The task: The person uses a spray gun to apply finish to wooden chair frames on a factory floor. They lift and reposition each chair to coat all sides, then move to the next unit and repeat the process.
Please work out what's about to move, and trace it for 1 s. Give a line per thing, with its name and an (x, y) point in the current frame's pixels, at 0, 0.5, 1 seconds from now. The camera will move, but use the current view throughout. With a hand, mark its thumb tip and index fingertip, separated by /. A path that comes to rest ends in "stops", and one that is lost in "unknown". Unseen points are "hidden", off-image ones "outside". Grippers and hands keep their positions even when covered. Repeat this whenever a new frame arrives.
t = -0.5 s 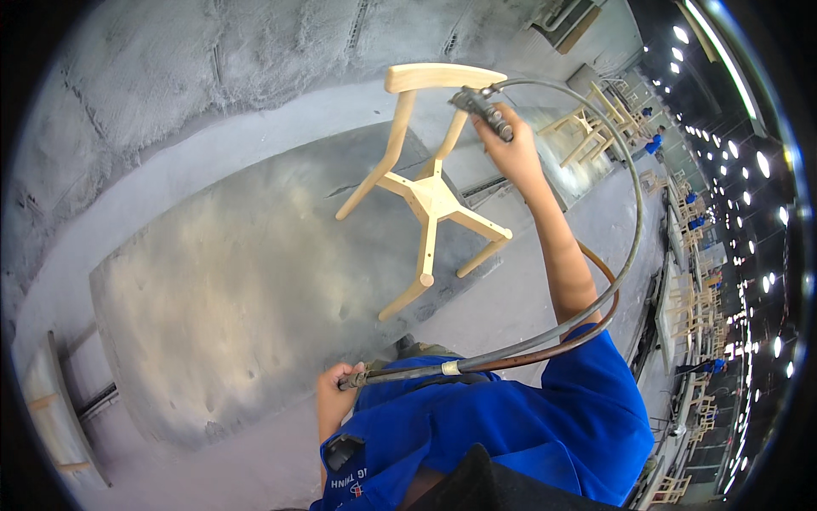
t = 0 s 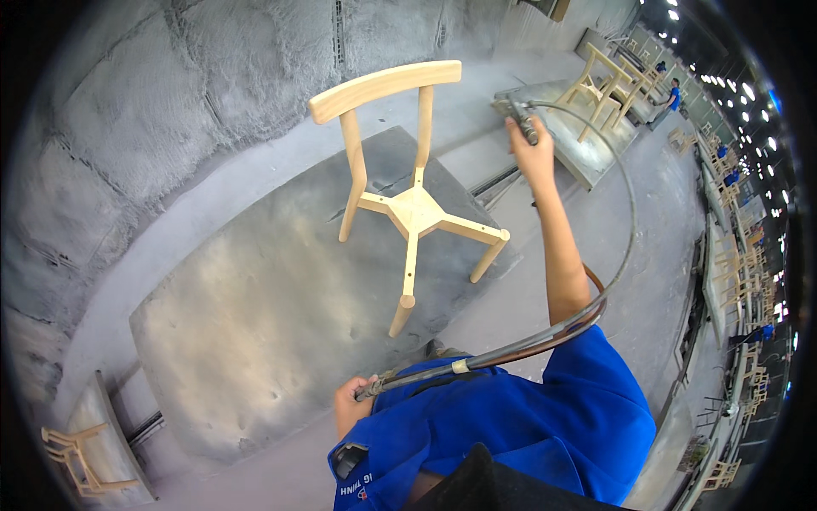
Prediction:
metal spray gun: (518, 116) (509, 265) (521, 378)
grey and brown spray hoses: (460, 367) (496, 385) (470, 471)
left hand: (379, 377)/(373, 393) (393, 386)/(394, 385) (378, 422)/(366, 426)
right hand: (505, 120)/(512, 119) (532, 253)/(499, 254) (548, 374)/(519, 372)

